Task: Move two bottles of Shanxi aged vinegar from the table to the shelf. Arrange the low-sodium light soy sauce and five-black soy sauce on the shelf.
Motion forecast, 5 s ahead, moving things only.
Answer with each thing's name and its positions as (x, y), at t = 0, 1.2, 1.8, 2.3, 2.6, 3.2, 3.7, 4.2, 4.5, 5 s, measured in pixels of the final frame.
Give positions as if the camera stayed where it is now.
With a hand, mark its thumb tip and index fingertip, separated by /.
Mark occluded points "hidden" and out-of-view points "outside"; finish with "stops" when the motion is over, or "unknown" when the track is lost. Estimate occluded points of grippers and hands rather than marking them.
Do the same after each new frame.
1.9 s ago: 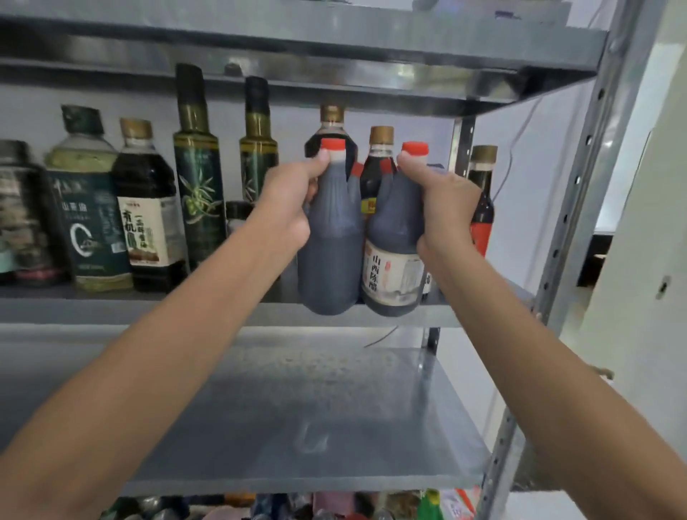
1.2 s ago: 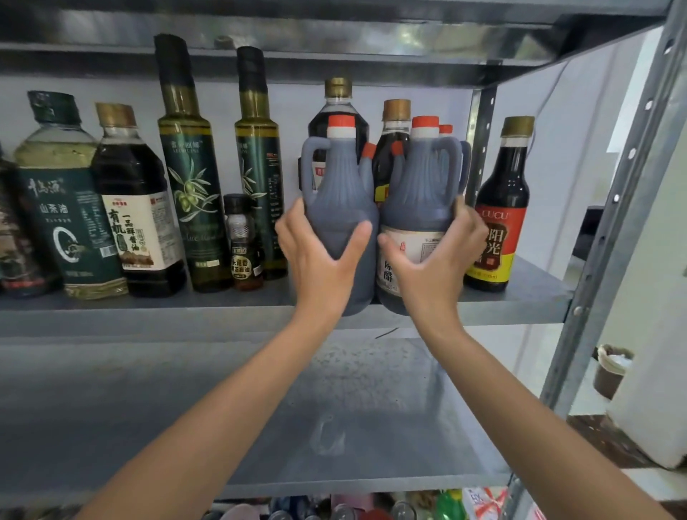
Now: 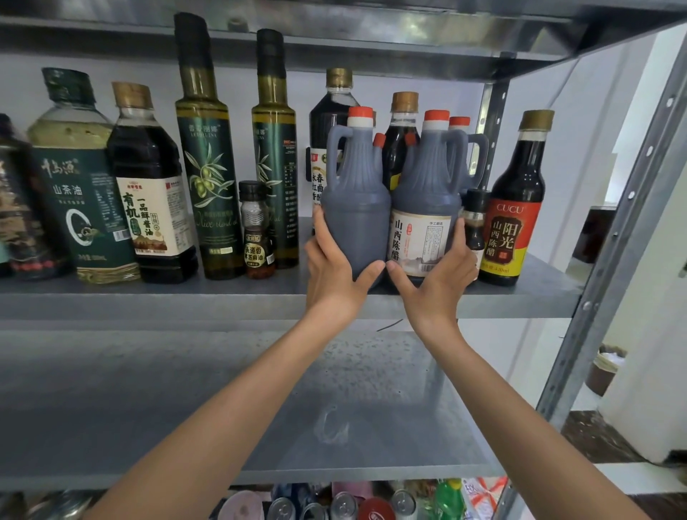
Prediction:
left hand: (383, 261)/(315, 204) (377, 266)/(323, 228) (366, 264)/(335, 233) (359, 289)/(319, 248) (284, 349)/(279, 299) outside outside outside outside outside
right hand: (386, 261)/(458, 225) (407, 263)/(453, 234) (418, 263)/(454, 242) (419, 286)/(448, 269) (381, 340)/(389, 309) outside outside outside outside outside

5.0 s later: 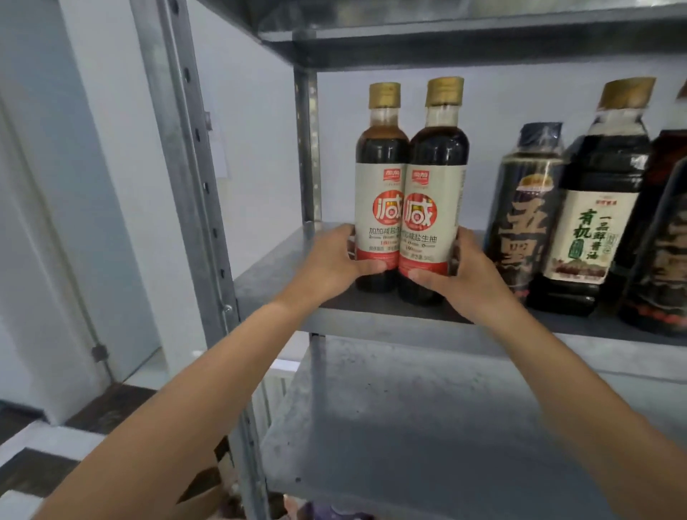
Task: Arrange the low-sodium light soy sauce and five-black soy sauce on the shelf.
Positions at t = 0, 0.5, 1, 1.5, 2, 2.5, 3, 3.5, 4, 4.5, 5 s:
low-sodium soy sauce bottle: (380, 193) (360, 181) (346, 173) stops
low-sodium soy sauce bottle: (433, 196) (400, 182) (378, 174) (375, 174) stops
five-black soy sauce bottle: (523, 214) (523, 214) (523, 214) (523, 214) (523, 214) (523, 214) (523, 214) (524, 217) (464, 208) (421, 192) (410, 188)
organic soy sauce bottle with cream label: (596, 204) (596, 204) (596, 204) (596, 204) (596, 204) (596, 204) (596, 204) (594, 210) (526, 201) (463, 185) (445, 181)
left hand: (389, 262)/(372, 231) (376, 232)/(348, 210) (352, 214)/(338, 195) (350, 216)/(336, 200) (348, 215)/(336, 198) (340, 257)/(334, 253) (387, 290)/(390, 266) (529, 298)/(501, 263) (461, 267)/(456, 245) (420, 241)/(410, 224) (409, 231)/(400, 216)
right hand: (408, 270)/(433, 227) (378, 236)/(406, 211) (360, 217)/(382, 203) (362, 219)/(381, 203) (361, 219)/(381, 203) (375, 254)/(394, 264) (472, 325)/(458, 297) (554, 295)/(570, 258) (491, 275)/(503, 253) (441, 241)/(453, 228) (428, 231)/(437, 218)

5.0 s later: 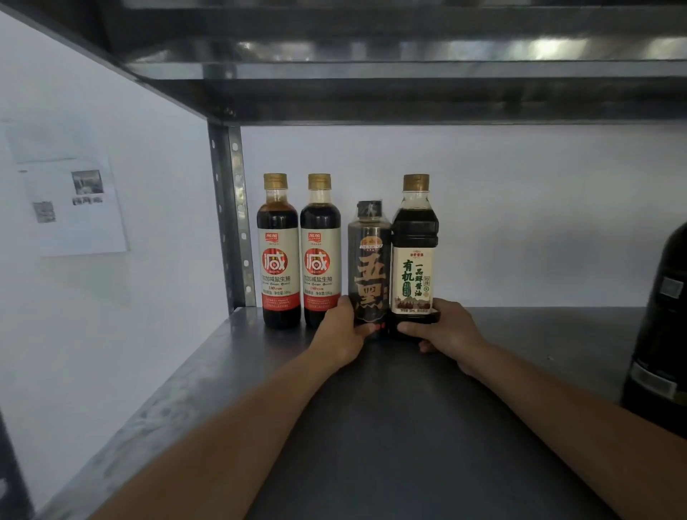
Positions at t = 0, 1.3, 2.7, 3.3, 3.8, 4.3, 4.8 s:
five-black soy sauce bottle: outside outside outside (610, 350) (464, 322) (378, 293) (371, 282)
large soy sauce bottle with white label: hidden hidden outside outside outside (543, 286) (485, 260)
left hand: (373, 323)/(358, 300) (397, 361)/(380, 353) outside outside/(636, 411) (524, 435)/(477, 342) (410, 372)/(367, 310) (396, 348)/(359, 303)
right hand: (398, 324)/(406, 302) (405, 355)/(406, 328) outside outside outside (537, 400)/(539, 347) (480, 342)/(494, 311)

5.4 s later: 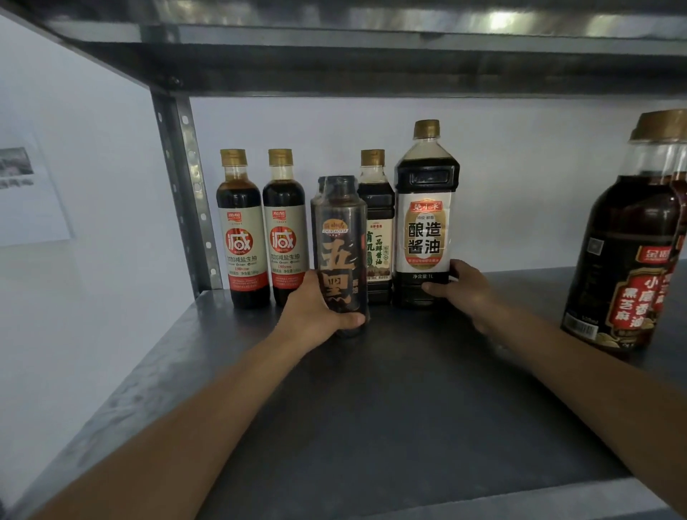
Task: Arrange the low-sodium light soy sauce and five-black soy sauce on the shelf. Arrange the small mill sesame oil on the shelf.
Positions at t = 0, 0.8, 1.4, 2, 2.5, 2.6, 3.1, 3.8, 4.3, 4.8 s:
five-black soy sauce bottle: (339, 256) (390, 258) (470, 248) (475, 244) (480, 241) (479, 241) (478, 240) (470, 234) stops
left hand: (363, 320)/(336, 278) (380, 346)/(384, 298) (386, 338)/(386, 312) (385, 336)/(386, 309) (410, 292)/(386, 289) (413, 291)/(397, 273) (421, 298)/(446, 267) (418, 294)/(443, 263) (433, 334)/(430, 317) (485, 364)/(439, 327)
right hand: (422, 283)/(437, 262) (379, 317)/(389, 284) (456, 302)/(471, 281) (459, 296)/(478, 281) (462, 291)/(486, 275) (462, 288)/(485, 273) (462, 286)/(480, 271) (456, 281)/(476, 265) (455, 323)/(467, 305) outside/(668, 378)

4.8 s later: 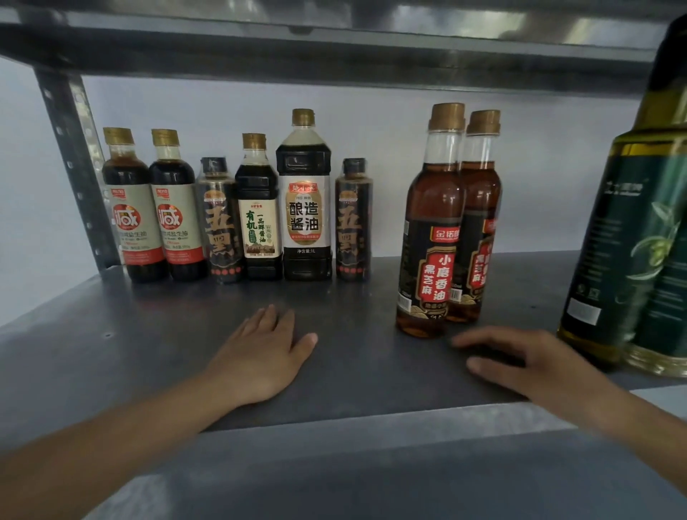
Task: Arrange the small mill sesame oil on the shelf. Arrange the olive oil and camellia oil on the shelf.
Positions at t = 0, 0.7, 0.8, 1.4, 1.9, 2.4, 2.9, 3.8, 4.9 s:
sesame oil bottle with red label: (433, 228) (414, 221) (411, 219) (361, 215) (201, 216) (120, 217) (103, 217) (83, 217) (225, 247)
sesame oil bottle with red label: (474, 222) (465, 220) (460, 219) (424, 217) (266, 219) (179, 215) (164, 217) (142, 215) hidden
left hand: (316, 331)/(297, 300) (426, 293)/(400, 255) (423, 289)/(394, 250) (372, 283)/(350, 241) (217, 294)/(206, 244) (148, 291)/(148, 246) (136, 273)/(121, 246) (116, 292)/(91, 277) (617, 376)/(545, 309)
right hand: (461, 365)/(445, 343) (440, 300)/(458, 269) (437, 298)/(455, 267) (410, 297)/(424, 261) (262, 307)/(292, 264) (164, 301)/(227, 255) (178, 289)/(202, 252) (157, 296)/(194, 262) outside

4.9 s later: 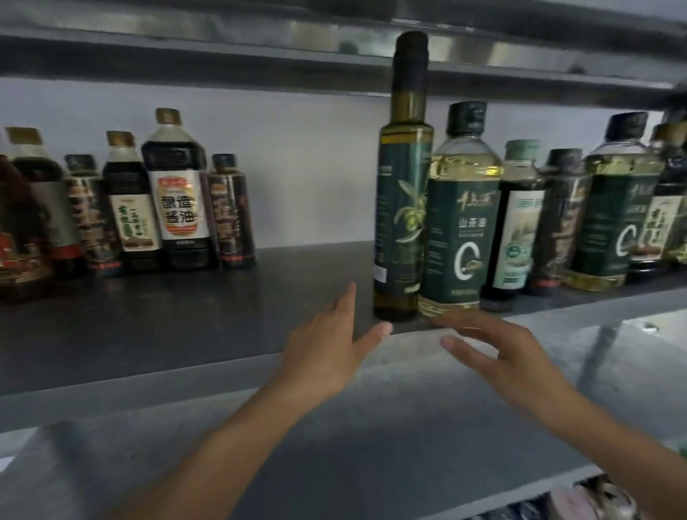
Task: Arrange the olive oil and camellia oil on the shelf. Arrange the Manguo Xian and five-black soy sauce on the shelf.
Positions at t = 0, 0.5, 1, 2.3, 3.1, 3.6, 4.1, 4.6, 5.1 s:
tall green olive oil bottle: (401, 198) (399, 196) (395, 195) (146, 192) (52, 190) (46, 191) (32, 190) (25, 192) hidden
camellia oil bottle with green label: (458, 220) (461, 218) (454, 218) (204, 213) (108, 208) (116, 209) (107, 208) (112, 212) (112, 212)
left hand: (390, 320)/(357, 274) (419, 298)/(387, 270) (410, 292)/(380, 254) (170, 284)/(164, 247) (85, 277)/(76, 250) (90, 280)/(72, 268) (80, 277)/(60, 266) (105, 318)/(105, 307) (368, 316)/(343, 288)
right hand: (440, 338)/(430, 323) (439, 305)/(455, 264) (441, 300)/(445, 262) (201, 291)/(235, 246) (94, 282)/(156, 242) (121, 292)/(158, 243) (109, 290)/(147, 241) (143, 319)/(147, 295) (408, 353)/(393, 322)

